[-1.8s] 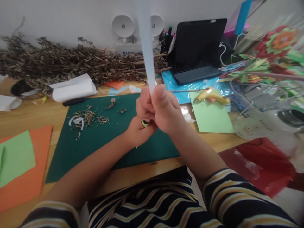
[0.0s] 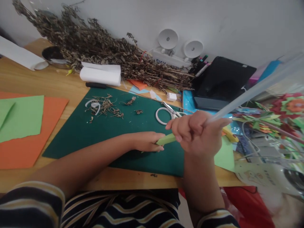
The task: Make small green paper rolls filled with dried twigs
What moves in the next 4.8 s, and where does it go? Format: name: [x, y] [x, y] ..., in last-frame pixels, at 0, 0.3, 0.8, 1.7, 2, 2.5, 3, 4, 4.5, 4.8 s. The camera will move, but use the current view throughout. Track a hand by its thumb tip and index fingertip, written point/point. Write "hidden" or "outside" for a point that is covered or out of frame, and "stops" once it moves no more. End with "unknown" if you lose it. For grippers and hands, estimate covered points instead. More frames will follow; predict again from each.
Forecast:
green paper roll: [164, 141] [164, 140] [171, 139] [133, 151] [130, 120] stops
translucent hot glue stick: [211, 119] [214, 119] [257, 124] [155, 127] [158, 127] stops
left hand: [163, 151]/[160, 150] [169, 150]/[164, 149] [168, 139]/[162, 142] [142, 142]/[139, 142] [129, 112]/[135, 116] [128, 113]/[134, 117] stops
right hand: [237, 118]/[200, 137] [241, 112]/[205, 136] [267, 99]/[232, 118] [154, 125]/[153, 126] [147, 139]/[143, 125] [135, 150]/[130, 137] [134, 147]/[131, 139] [137, 144]/[130, 140] stops

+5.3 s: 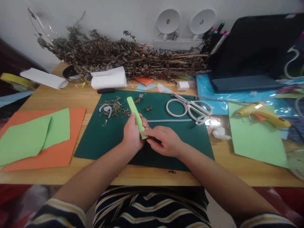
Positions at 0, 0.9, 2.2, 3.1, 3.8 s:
green paper roll: [138, 118] [136, 123] [145, 142] [147, 141] [149, 139]
left hand: [134, 113]/[140, 116] [149, 123]/[142, 126] [156, 146]/[152, 148] [157, 144]/[157, 145] [160, 145]/[155, 144]
right hand: [149, 140]/[141, 136] [171, 124]/[171, 118] unknown

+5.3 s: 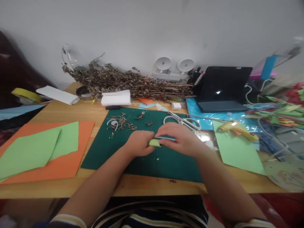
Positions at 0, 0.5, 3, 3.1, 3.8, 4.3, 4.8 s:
green paper roll: [152, 142] [153, 141] [132, 129] [134, 131] [137, 136] stops
left hand: [152, 144]/[150, 143] [152, 144]/[149, 143] [126, 115]/[129, 124] [129, 116]/[131, 125] [137, 121]/[138, 130] stops
right hand: [161, 138]/[157, 137] [161, 140]/[160, 141] [151, 156]/[146, 142] [148, 156]/[144, 137] [140, 165]/[136, 153] [140, 165]/[136, 155] [140, 164]/[135, 155]

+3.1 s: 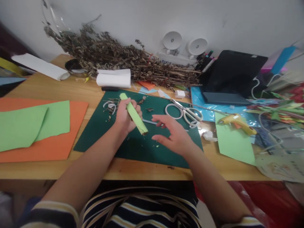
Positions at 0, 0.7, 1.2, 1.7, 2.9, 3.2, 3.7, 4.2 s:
green paper roll: [134, 115] [137, 121] stops
left hand: [129, 98]/[131, 107] [138, 103]/[139, 113] [139, 105]/[139, 115] [138, 104]/[138, 115] [137, 105]/[138, 115] [137, 104]/[137, 115] [137, 103]/[138, 114] [134, 102]/[138, 114]
right hand: [150, 142]/[146, 122] [140, 151]/[135, 138] [139, 151]/[135, 141] stops

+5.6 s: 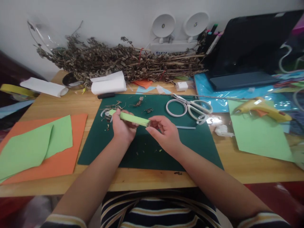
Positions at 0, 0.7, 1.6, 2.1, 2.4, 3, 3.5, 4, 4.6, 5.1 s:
green paper roll: [130, 118] [126, 116] [115, 112] [115, 112] [116, 113] [125, 120] [151, 144] [146, 144] [118, 119] [118, 118]
left hand: [120, 109]/[125, 115] [112, 107]/[121, 113] [104, 103]/[108, 109] [104, 103]/[110, 110] [104, 102]/[111, 110] [126, 111]/[128, 120] [154, 144]/[154, 137] [153, 143]/[147, 141] [118, 113]/[123, 118] [118, 111]/[123, 117]
right hand: [147, 128]/[148, 121] [153, 122]/[153, 124] [148, 146]/[148, 149] [145, 153]/[147, 151] [148, 153]/[146, 153] [162, 122]/[162, 126] [154, 144]/[154, 149] [168, 155]/[152, 152] [141, 155]/[138, 153] [139, 153]/[140, 154]

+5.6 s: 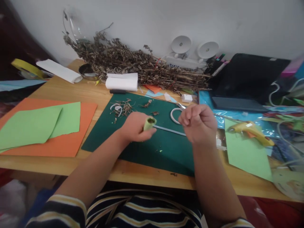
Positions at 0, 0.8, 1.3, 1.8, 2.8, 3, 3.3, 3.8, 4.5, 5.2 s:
green paper roll: [149, 124] [157, 141] [133, 116] [130, 112] [151, 135] [151, 135] [152, 139] [144, 125] [148, 116] [150, 120]
small dried leafy twig piece: [155, 113] [155, 113] [155, 113] [155, 113] [155, 113] [155, 113] [155, 113] [154, 112] [165, 119] [163, 120]
left hand: [154, 128]/[145, 131] [164, 143]/[157, 140] [134, 110]/[136, 117] [137, 111]/[132, 116] [158, 137]/[152, 130] [158, 137]/[152, 132] [161, 141]/[155, 133] [151, 127]/[142, 130] [156, 118]/[157, 114] [155, 120]/[153, 123]
right hand: [188, 117]/[188, 120] [168, 144]/[165, 145] [156, 128]/[149, 130] [135, 141]/[135, 143] [161, 147]/[158, 139] [166, 150]/[158, 138] [162, 148]/[157, 145] [155, 115]/[153, 113] [161, 120]/[159, 120] [170, 112]/[168, 116]

